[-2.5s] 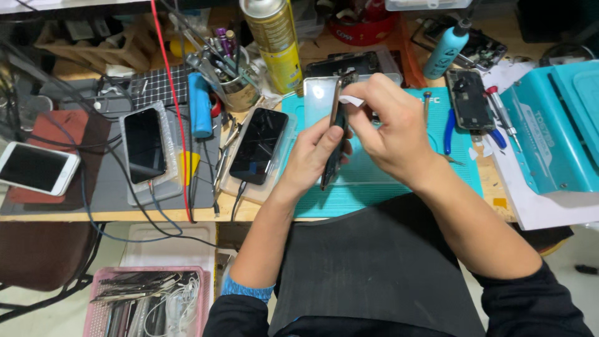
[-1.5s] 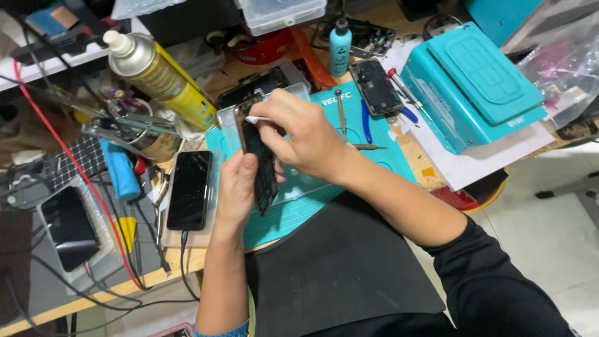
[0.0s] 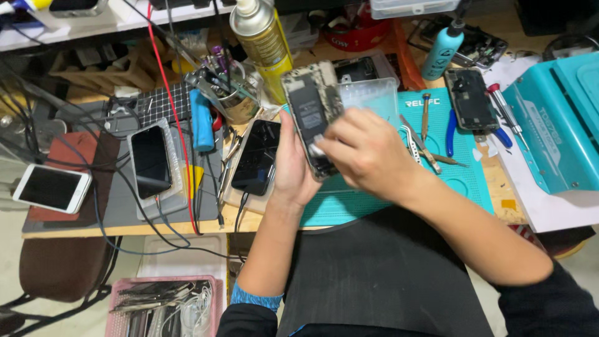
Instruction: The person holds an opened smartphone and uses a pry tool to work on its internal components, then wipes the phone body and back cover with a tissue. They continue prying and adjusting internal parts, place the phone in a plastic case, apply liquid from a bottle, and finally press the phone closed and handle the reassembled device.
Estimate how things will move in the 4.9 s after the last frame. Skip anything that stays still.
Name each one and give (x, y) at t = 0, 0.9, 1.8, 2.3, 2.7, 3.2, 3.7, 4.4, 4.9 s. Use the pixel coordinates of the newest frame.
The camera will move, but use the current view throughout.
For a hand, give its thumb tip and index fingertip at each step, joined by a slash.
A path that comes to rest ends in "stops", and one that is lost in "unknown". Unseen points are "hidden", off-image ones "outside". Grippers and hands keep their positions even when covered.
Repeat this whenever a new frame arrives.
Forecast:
opened pink iPhone body: (315, 120) (328, 117) (321, 115) (315, 122) (334, 136) (315, 115) (312, 119) (329, 117) (314, 122)
white tissue: (318, 145) (325, 145) (327, 147) (346, 149) (330, 118) (313, 124) (373, 100) (343, 114) (332, 143)
left hand: (280, 111)/(327, 102) (305, 129)/(340, 125) (301, 122)/(335, 117) (291, 123)/(330, 112) (313, 127)/(347, 112) (286, 112)/(324, 100) (275, 109)/(313, 99) (337, 126)/(336, 95) (307, 137)/(323, 106)
right hand: (334, 156)/(320, 142) (328, 151)/(326, 135) (325, 148)/(321, 134) (334, 152)/(338, 136) (328, 121)/(324, 102) (324, 140)/(316, 133) (372, 105)/(371, 90) (346, 118)/(340, 108) (335, 149)/(329, 137)

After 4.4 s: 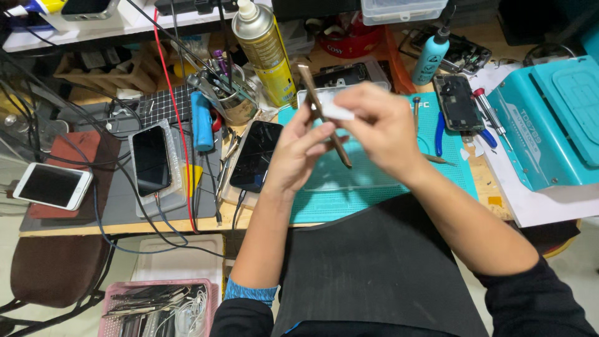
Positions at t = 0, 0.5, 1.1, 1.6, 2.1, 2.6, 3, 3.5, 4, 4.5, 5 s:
opened pink iPhone body: (324, 116) (310, 121) (321, 125) (319, 107) (340, 124) (324, 132) (326, 122) (322, 109) (307, 102) (336, 119) (318, 119)
white tissue: (337, 111) (327, 137) (332, 137) (354, 123) (368, 108) (328, 122) (343, 126) (346, 117) (351, 144) (344, 99) (369, 82)
left hand: (332, 124)/(331, 96) (303, 134)/(319, 107) (328, 155)/(322, 103) (328, 137)/(292, 81) (339, 152)/(324, 94) (320, 154)/(330, 114) (338, 137)/(321, 96) (332, 122)/(312, 87) (288, 104)/(317, 90) (308, 139)/(335, 111) (282, 131)/(334, 101)
right hand: (340, 116)/(335, 106) (330, 144)/(324, 132) (335, 139)/(330, 128) (352, 126)/(352, 116) (368, 109)/(363, 99) (342, 127)/(328, 114) (345, 129)/(336, 120) (341, 124)/(340, 115) (356, 147)/(348, 140) (353, 107)/(342, 94) (377, 83)/(370, 74)

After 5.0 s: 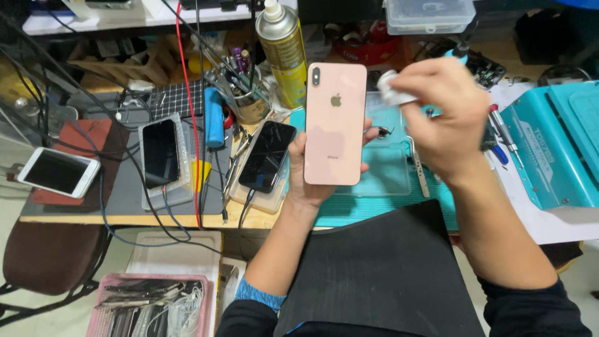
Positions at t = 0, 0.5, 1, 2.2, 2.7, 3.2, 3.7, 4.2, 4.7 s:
opened pink iPhone body: (335, 124) (333, 119) (343, 127) (373, 140) (371, 148) (367, 151) (366, 156) (363, 137) (346, 117)
white tissue: (393, 90) (405, 108) (394, 123) (392, 121) (386, 124) (383, 116) (388, 121) (388, 132) (380, 157)
left hand: (300, 132)/(352, 106) (299, 128)/(352, 102) (302, 146)/(363, 113) (367, 182)/(345, 99) (368, 183)/(339, 100) (371, 184)/(369, 111) (369, 191)/(371, 118) (372, 182)/(358, 98) (331, 127)/(354, 86)
right hand: (401, 92)/(395, 83) (409, 107)/(405, 93) (398, 119)/(390, 108) (380, 127)/(389, 112) (395, 117)/(394, 110) (387, 121)/(384, 94) (384, 127)/(379, 105) (386, 132)/(382, 117) (387, 147)/(377, 147)

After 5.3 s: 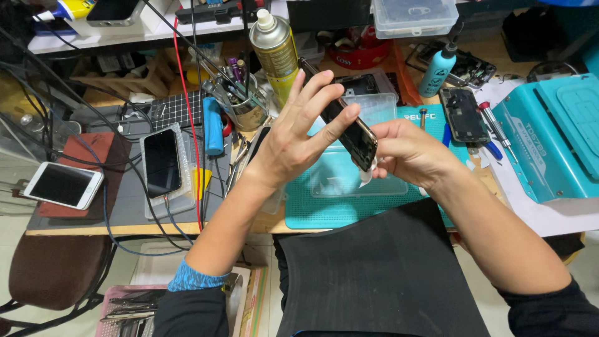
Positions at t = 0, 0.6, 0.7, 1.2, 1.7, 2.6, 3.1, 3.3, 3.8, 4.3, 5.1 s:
opened pink iPhone body: (339, 116) (350, 124) (356, 132) (377, 109) (375, 122) (333, 114) (331, 110) (337, 113) (343, 118) (342, 106) (337, 119)
white tissue: (369, 171) (388, 162) (382, 125) (447, 124) (486, 138) (476, 147) stops
silver curved tweezers: (418, 174) (418, 174) (418, 174) (418, 174) (418, 174) (379, 119) (378, 119) (381, 122) (381, 124) (394, 115) (430, 120)
left hand: (337, 124)/(359, 108) (346, 132)/(370, 114) (340, 137)/(357, 104) (398, 138)/(365, 76) (395, 139)/(367, 99) (335, 119)/(314, 89) (326, 118)/(309, 91) (331, 120)/(326, 98) (336, 124)/(334, 104) (324, 119)/(329, 94) (343, 139)/(326, 94)
right hand: (368, 152)/(359, 153) (369, 133)/(368, 140) (387, 121)/(386, 119) (443, 124)/(447, 114) (427, 159)/(429, 152) (374, 127)/(385, 125) (367, 120)/(372, 106) (368, 125)/(372, 111) (367, 125)/(370, 122) (378, 121)/(374, 116) (421, 124)/(424, 113)

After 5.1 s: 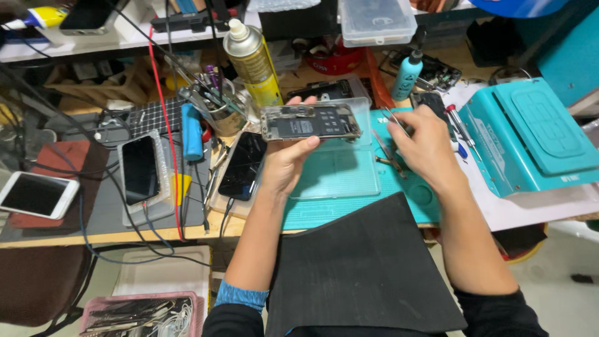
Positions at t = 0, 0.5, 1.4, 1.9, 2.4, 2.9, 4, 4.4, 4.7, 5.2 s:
opened pink iPhone body: (311, 123) (312, 136) (292, 135) (307, 146) (329, 155) (287, 132) (282, 123) (289, 121) (287, 123) (317, 123)
silver curved tweezers: (398, 123) hidden hidden (410, 173) stops
small black phone component: hidden hidden (349, 136) (349, 116) (347, 121) (348, 129) (352, 154) (360, 180) (365, 186) (365, 186)
left hand: (316, 142)/(300, 99) (324, 160)/(298, 109) (293, 153)/(289, 132) (297, 157)/(288, 133) (316, 169)/(311, 140) (270, 150)/(264, 129) (265, 140)/(260, 121) (274, 138)/(269, 122) (272, 139)/(268, 124) (304, 140)/(296, 118)
right hand: (391, 126)/(394, 116) (361, 155)/(363, 112) (351, 140)/(351, 132) (355, 121)/(360, 114) (352, 124)/(357, 117) (354, 129)/(356, 123) (358, 153)/(357, 148) (363, 174)/(357, 170) (363, 173)/(354, 169) (340, 160)/(342, 96)

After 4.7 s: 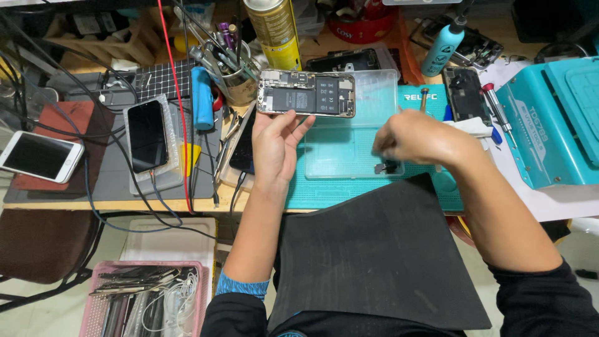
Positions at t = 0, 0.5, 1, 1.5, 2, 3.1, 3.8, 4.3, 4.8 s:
opened pink iPhone body: (306, 95) (340, 95) (345, 96) (350, 130) (365, 135) (351, 137) stops
detached phone screen assembly: (467, 95) (467, 95) (467, 95) (467, 95) (467, 95) (474, 93) (496, 66) (435, 90) (402, 103)
left hand: (290, 111)/(286, 93) (326, 114)/(318, 88) (310, 108)/(277, 74) (342, 156)/(342, 94) (358, 146)/(366, 89) (458, 117)/(453, 84) (459, 98)/(465, 72) (411, 95)/(410, 76) (369, 103)/(377, 94)
right hand: (385, 153)/(376, 148) (364, 138)/(374, 65) (367, 134)/(379, 55) (371, 158)/(362, 95) (385, 137)/(395, 93) (476, 134)/(489, 116) (500, 105)/(505, 94) (451, 130)/(457, 126) (421, 137)/(420, 127)

